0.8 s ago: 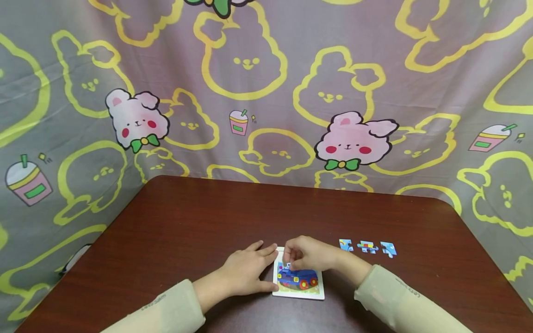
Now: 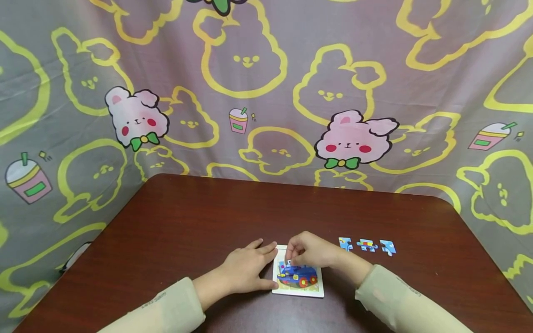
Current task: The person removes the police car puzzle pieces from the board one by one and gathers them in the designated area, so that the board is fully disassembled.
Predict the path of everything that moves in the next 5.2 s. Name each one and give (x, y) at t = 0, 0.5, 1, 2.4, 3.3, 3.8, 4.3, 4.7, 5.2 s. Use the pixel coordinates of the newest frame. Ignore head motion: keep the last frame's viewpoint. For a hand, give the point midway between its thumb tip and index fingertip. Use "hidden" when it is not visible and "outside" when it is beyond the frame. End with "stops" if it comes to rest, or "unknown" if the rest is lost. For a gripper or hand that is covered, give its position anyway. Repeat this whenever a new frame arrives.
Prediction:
blue puzzle piece with pink spot: (286, 268) (299, 265) (319, 264) (352, 262) stops
right hand: (289, 265) (302, 261) (319, 259) (354, 258) (337, 255) (305, 263) (298, 265) stops

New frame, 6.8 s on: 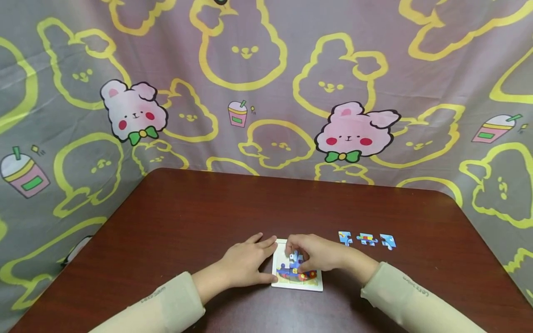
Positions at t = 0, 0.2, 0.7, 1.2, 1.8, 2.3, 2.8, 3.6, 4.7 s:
blue puzzle piece with yellow tab: (296, 260) (296, 260) (295, 259) (302, 255) (324, 253) (349, 251) (370, 253) (374, 257) (373, 256)
right hand: (292, 265) (292, 265) (292, 261) (299, 255) (321, 252) (346, 249) (367, 250) (370, 254) (341, 249)

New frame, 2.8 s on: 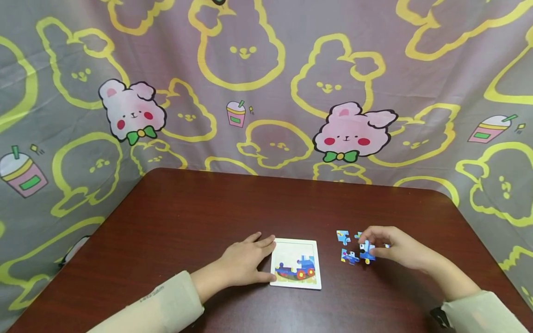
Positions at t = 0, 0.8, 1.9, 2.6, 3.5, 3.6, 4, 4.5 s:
right hand: (364, 249) (368, 253) (339, 248) (303, 264) stops

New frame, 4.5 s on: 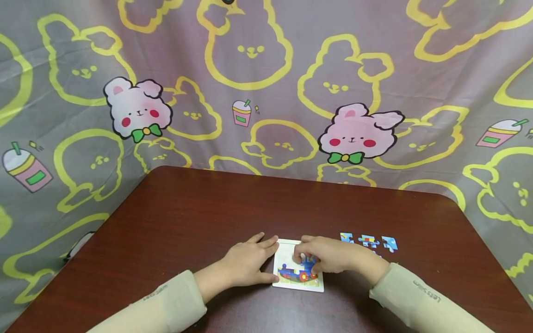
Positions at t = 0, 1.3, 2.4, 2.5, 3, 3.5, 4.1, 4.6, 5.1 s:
blue puzzle piece with white stripe: (308, 263) (309, 262) (331, 259) (336, 259) (356, 257) (378, 257) (399, 260) (400, 264) (401, 265)
right hand: (305, 270) (306, 263) (327, 256) (332, 256) (352, 254) (375, 253) (395, 255) (396, 258) (395, 260)

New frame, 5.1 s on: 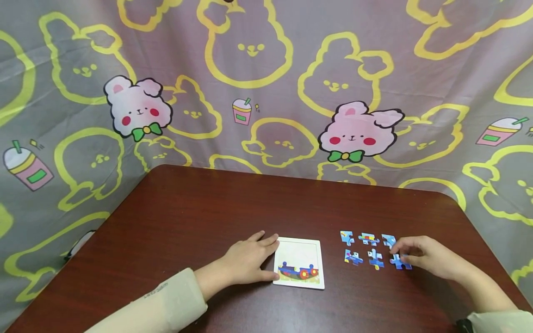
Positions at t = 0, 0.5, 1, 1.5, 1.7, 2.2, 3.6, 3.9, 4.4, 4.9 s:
right hand: (395, 258) (389, 253) (348, 246) (306, 255) (296, 261) (288, 268) stops

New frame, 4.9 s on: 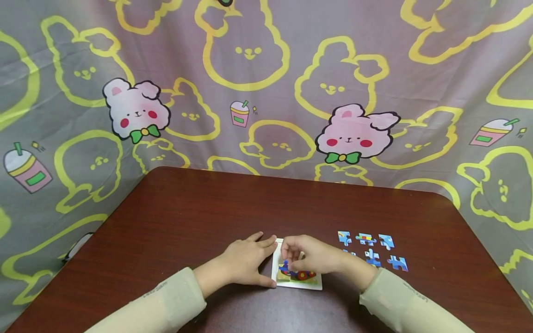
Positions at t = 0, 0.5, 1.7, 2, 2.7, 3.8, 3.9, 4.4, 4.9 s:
blue and yellow corner puzzle piece: (285, 271) (300, 271) (348, 271) (352, 275) (354, 279) (353, 283) stops
right hand: (286, 266) (301, 265) (349, 264) (353, 268) (355, 269) (303, 272) stops

